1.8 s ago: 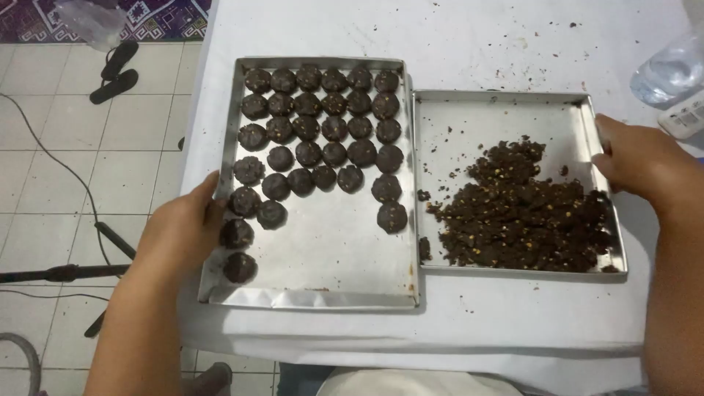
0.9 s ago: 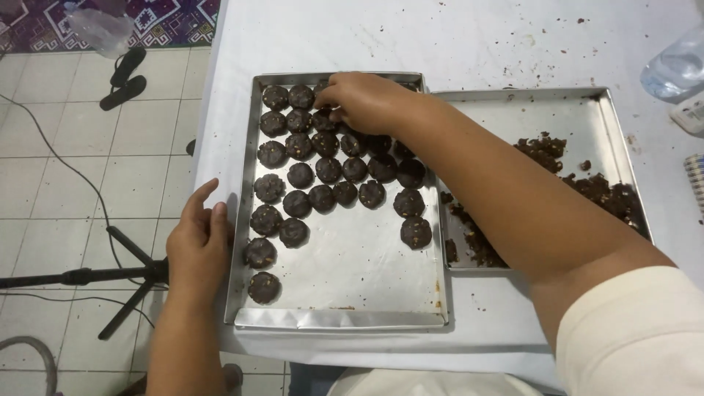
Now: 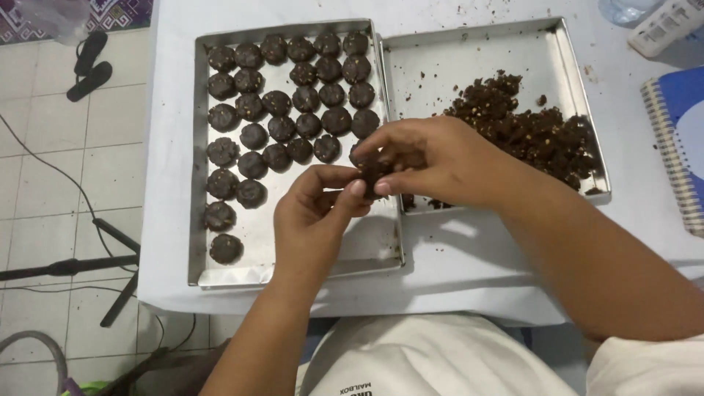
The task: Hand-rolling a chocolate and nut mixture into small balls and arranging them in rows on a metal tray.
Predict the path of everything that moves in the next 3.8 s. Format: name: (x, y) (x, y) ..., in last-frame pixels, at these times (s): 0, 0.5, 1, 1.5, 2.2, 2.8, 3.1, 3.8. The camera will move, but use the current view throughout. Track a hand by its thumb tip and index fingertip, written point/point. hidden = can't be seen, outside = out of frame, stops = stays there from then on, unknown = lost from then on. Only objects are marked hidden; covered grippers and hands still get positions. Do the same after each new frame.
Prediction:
chocolate nut ball: (374, 176) (424, 206) (419, 190) (436, 163) (453, 150) (450, 148) (461, 149) (471, 127)
left hand: (361, 185)/(357, 178) (407, 203)/(401, 193) (416, 191)/(411, 171) (439, 166)/(434, 153) (456, 157)/(451, 149) (450, 152)/(445, 143) (448, 151)/(451, 140) (456, 135)/(459, 121)
right hand: (377, 190)/(356, 157) (423, 221)/(416, 180) (428, 200)/(430, 170) (447, 175)/(451, 146) (462, 159)/(468, 142) (496, 135)/(504, 118) (462, 174)/(457, 121) (472, 140)/(476, 110)

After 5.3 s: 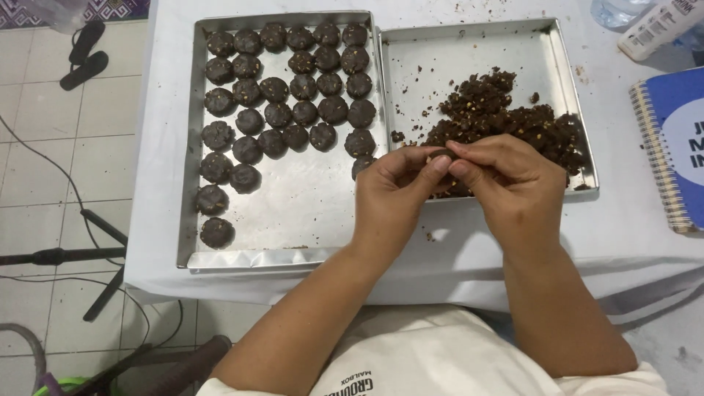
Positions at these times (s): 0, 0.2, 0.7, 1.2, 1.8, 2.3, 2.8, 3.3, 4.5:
chocolate nut ball: (442, 160) (444, 159) (450, 164) (446, 167) (447, 161) (447, 157) (448, 170) (423, 196) (368, 200)
left hand: (443, 165)/(442, 154) (440, 164)/(440, 151) (441, 162)/(443, 158) (440, 166)/(441, 154) (429, 158)/(439, 152) (439, 177)/(432, 150) (443, 181)/(440, 165) (419, 204)/(414, 192) (364, 187)/(372, 173)
right hand: (451, 163)/(456, 148) (451, 162)/(453, 140) (450, 172)/(458, 149) (455, 172)/(454, 134) (453, 165)/(456, 141) (456, 163)/(463, 136) (451, 176)/(455, 151) (420, 202)/(429, 179) (453, 178)/(451, 160)

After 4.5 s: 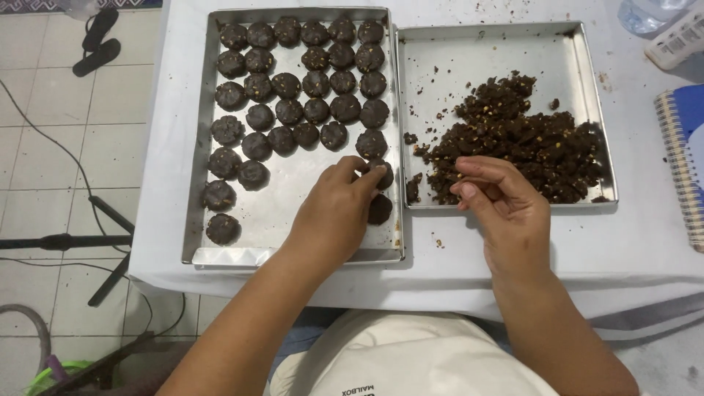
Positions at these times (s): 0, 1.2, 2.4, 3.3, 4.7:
chocolate nut ball: (370, 57) (371, 58) (376, 35) (455, 162) (459, 161)
left hand: (371, 190)/(379, 176) (367, 54)/(373, 38) (380, 27)/(377, 24) (470, 172)/(471, 154) (466, 165)/(466, 148)
right hand: (462, 185)/(461, 167) (464, 189)/(463, 169) (459, 189)/(457, 168) (474, 176)/(475, 164) (470, 174)/(483, 147)

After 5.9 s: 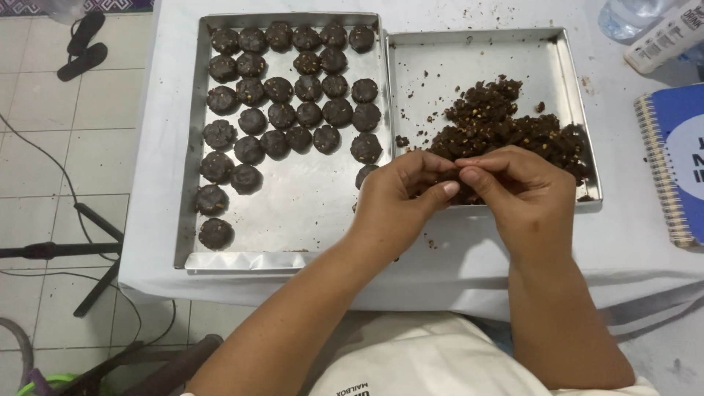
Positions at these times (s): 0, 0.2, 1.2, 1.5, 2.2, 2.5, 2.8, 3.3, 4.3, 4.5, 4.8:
chocolate nut ball: (456, 178) (448, 173) (450, 171) (455, 167) (450, 165) (442, 143) (355, 57) (367, 63) (362, 66) stops
left hand: (457, 188)/(455, 173) (448, 181)/(445, 163) (453, 171)/(451, 161) (451, 170)/(448, 155) (445, 175)/(440, 158) (424, 145)/(426, 127) (349, 48)/(349, 41) (358, 57)/(358, 53) (191, 112)/(204, 111) (208, 184)/(219, 170) (242, 185)/(239, 175)
right hand: (464, 171)/(466, 166) (476, 172)/(473, 140) (457, 176)/(465, 161) (445, 187)/(468, 142) (446, 192)/(463, 150) (459, 188)/(491, 120) (487, 160)/(511, 120) (488, 163)/(505, 128) (480, 169)/(495, 134) stops

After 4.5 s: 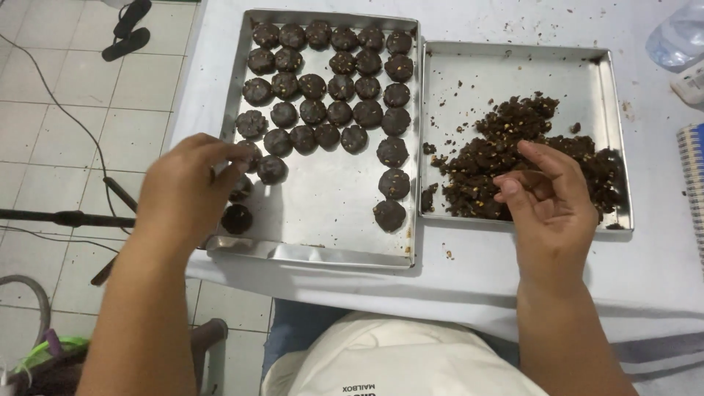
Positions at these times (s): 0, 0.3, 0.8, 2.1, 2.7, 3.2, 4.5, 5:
chocolate nut ball: (272, 169) (271, 167) (366, 207) (423, 215) (418, 216) (357, 232) (394, 241) (394, 241)
left hand: (237, 166)/(248, 154) (267, 172)/(266, 162) (370, 221)/(365, 195) (428, 233)/(417, 200) (420, 221)/(417, 209) (358, 238)/(357, 226) (300, 198)/(305, 187) (243, 194)/(226, 179)
right hand: (507, 182)/(526, 149) (509, 182)/(528, 151) (441, 229)/(453, 191) (432, 217)/(433, 204) (423, 230)/(432, 188) (390, 233)/(392, 210) (435, 189)/(427, 176) (434, 192)/(427, 179)

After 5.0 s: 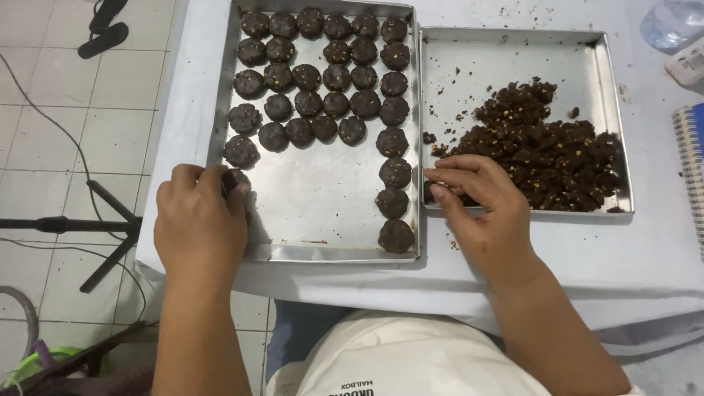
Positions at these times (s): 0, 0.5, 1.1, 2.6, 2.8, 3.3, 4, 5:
chocolate nut ball: (233, 183) (316, 186) (444, 184) (453, 191) (457, 195) (452, 189) (443, 185) (414, 173)
left hand: (237, 193)/(219, 178) (324, 192)/(312, 167) (449, 188)/(442, 170) (458, 192)/(456, 179) (457, 195)/(458, 186) (452, 193)/(453, 182) (429, 176)/(448, 170) (408, 183)/(406, 161)
right hand: (435, 183)/(427, 171) (430, 190)/(431, 165) (448, 195)/(457, 169) (463, 190)/(466, 179) (463, 195)/(468, 180) (455, 210)/(466, 179) (458, 198)/(461, 183) (484, 177)/(476, 147)

